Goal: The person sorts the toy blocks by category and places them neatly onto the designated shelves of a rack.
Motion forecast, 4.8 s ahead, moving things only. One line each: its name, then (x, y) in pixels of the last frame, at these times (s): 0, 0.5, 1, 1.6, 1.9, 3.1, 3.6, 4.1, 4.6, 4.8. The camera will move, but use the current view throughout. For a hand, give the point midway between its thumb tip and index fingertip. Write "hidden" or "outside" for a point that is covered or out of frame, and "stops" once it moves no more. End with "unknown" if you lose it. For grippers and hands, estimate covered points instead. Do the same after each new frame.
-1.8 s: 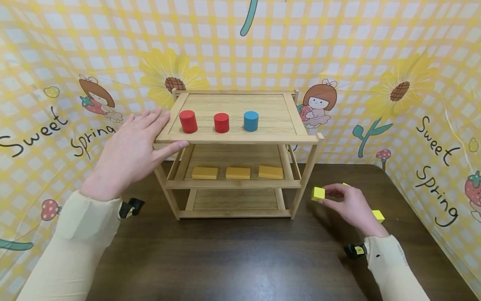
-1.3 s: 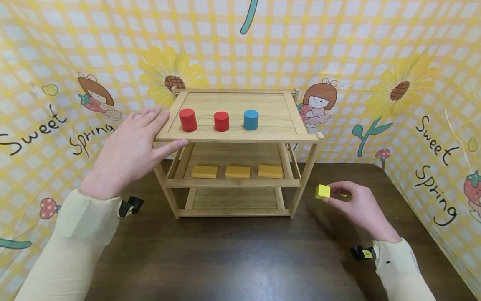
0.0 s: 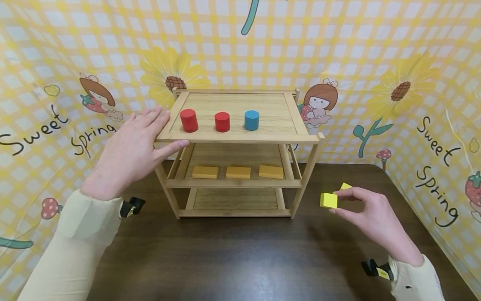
yellow cube block: (328, 201) (321, 205) (308, 211) (286, 222) (277, 226) (255, 226) (243, 225) (232, 227) (220, 222) (218, 221)
right hand: (325, 202) (318, 207) (303, 212) (282, 223) (273, 225) (250, 226) (239, 225) (228, 227) (216, 222) (214, 220)

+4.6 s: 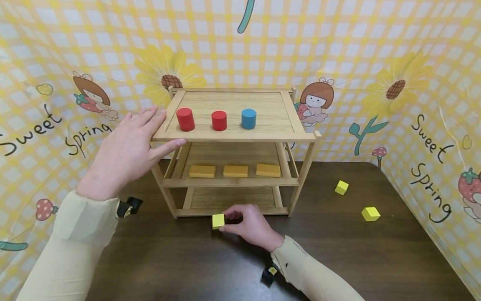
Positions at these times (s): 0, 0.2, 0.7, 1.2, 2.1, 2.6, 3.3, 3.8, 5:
yellow cube block: (218, 222) (216, 220) (212, 211) (205, 200) stops
right hand: (214, 221) (211, 219) (208, 210) (201, 200) (199, 199) (204, 200) (221, 209) (248, 212) (344, 187)

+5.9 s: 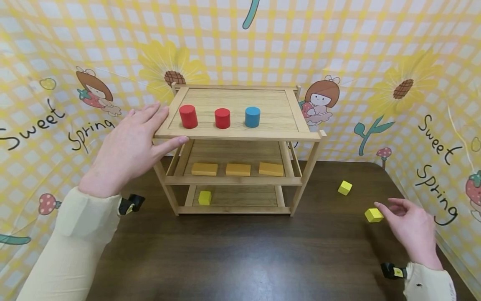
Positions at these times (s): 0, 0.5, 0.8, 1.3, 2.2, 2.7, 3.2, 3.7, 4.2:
yellow cube block: (374, 215) (373, 215) (374, 215) (374, 215) (375, 216) (369, 210) (353, 200) (343, 200) (333, 202)
right hand: (373, 202) (370, 211) (367, 214) (365, 216) (367, 217) (361, 210) (345, 200) (336, 200) (326, 203)

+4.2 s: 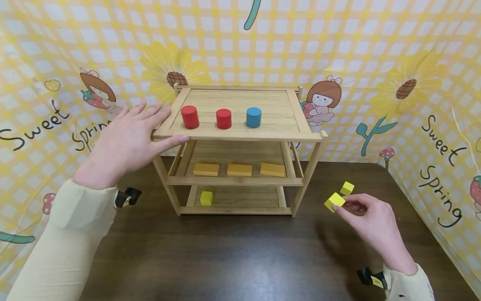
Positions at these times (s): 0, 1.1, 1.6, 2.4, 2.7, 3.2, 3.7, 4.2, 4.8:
yellow cube block: (334, 202) (306, 213) (287, 220) (265, 221) (257, 223) (249, 222) (242, 217) (237, 211) (232, 203)
right hand: (328, 204) (300, 215) (280, 221) (258, 222) (251, 222) (243, 222) (236, 217) (231, 212) (226, 201)

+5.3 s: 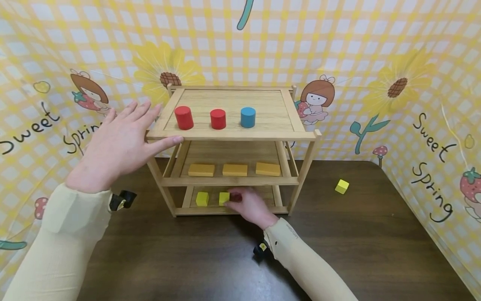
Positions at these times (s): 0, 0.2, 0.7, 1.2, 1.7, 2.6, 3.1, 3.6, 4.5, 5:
right hand: (218, 197) (218, 197) (218, 196) (226, 200) (237, 212) (289, 204) (326, 189) (345, 182) (342, 182) (337, 184)

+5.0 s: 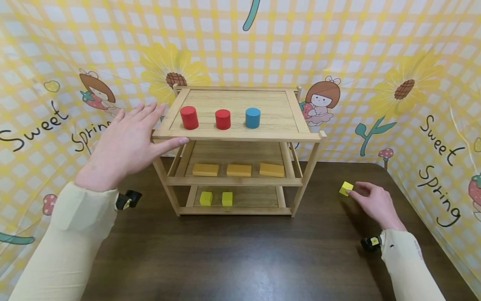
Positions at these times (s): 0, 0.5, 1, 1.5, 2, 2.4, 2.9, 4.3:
yellow cube block: (346, 189) (346, 188) (346, 188) (345, 188) (344, 188) (343, 187) (342, 188) (336, 190)
right hand: (342, 186) (340, 188) (339, 188) (338, 187) (338, 188) (336, 188) (336, 189) (332, 191)

